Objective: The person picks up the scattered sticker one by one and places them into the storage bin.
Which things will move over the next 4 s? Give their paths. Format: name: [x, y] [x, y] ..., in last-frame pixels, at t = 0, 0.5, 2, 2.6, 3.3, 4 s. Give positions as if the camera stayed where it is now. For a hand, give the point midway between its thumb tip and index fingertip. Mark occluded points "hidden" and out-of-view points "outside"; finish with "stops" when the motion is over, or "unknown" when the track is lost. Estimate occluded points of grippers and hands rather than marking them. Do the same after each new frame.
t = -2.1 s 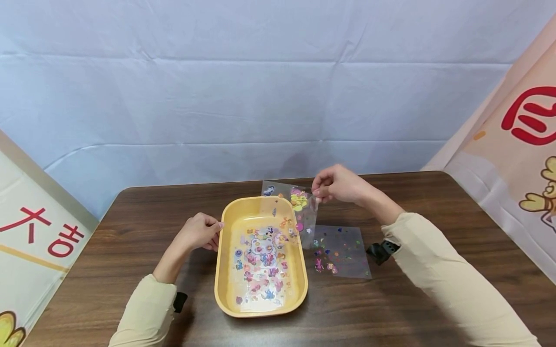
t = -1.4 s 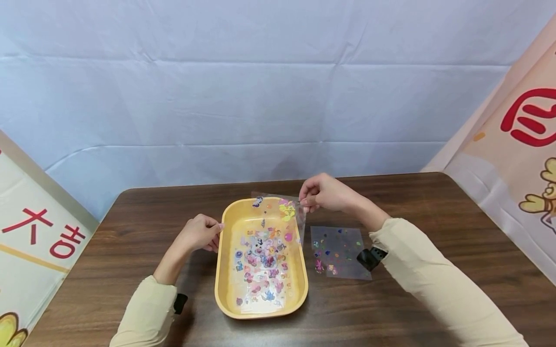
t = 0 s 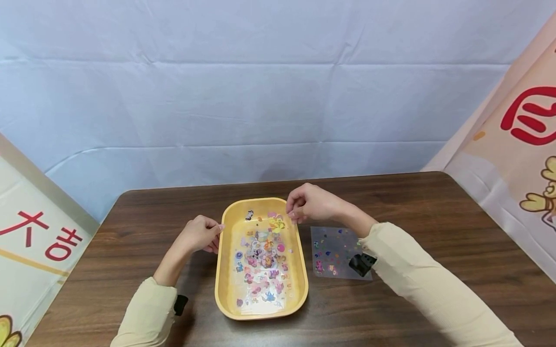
right hand: [296, 215] [294, 218] [325, 212] [346, 221] [357, 231] [360, 235]

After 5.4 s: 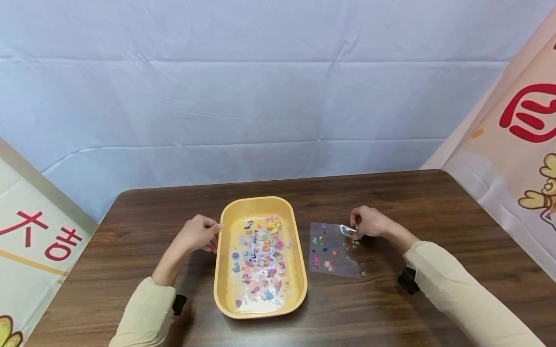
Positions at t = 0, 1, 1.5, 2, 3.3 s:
clear sticker sheet with small colorful stickers: [337, 249] [333, 241] [332, 235] [332, 227] [333, 206]
right hand: [359, 233] [364, 223] [365, 214] [364, 207] [365, 182]

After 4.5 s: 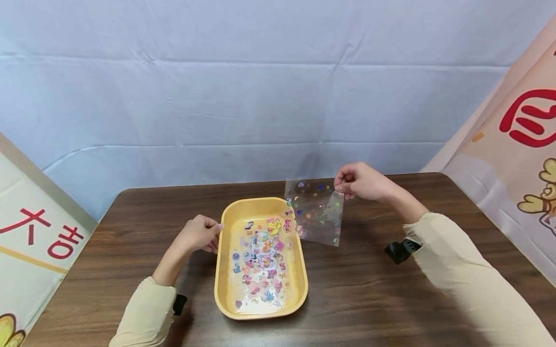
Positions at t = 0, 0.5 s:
clear sticker sheet with small colorful stickers: [314, 211] [297, 217]
right hand: [343, 188] [328, 194]

